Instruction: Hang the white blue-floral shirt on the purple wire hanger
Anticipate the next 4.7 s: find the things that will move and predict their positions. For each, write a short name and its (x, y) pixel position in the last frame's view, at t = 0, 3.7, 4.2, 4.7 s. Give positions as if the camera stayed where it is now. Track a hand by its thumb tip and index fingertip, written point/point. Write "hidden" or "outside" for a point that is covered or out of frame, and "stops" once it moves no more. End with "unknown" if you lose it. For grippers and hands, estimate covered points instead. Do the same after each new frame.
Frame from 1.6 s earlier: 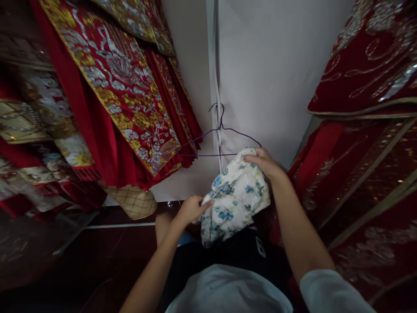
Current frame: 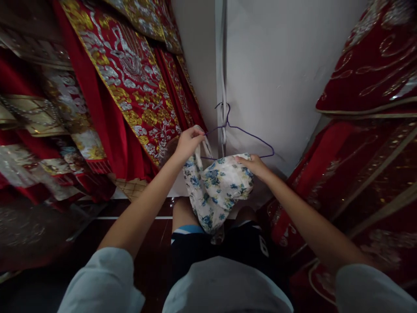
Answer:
white blue-floral shirt: (216, 187) (216, 174) (221, 177) (214, 181)
right hand: (236, 158)/(239, 164) (245, 216)/(236, 223) (239, 217)/(231, 224) (229, 194)/(232, 201)

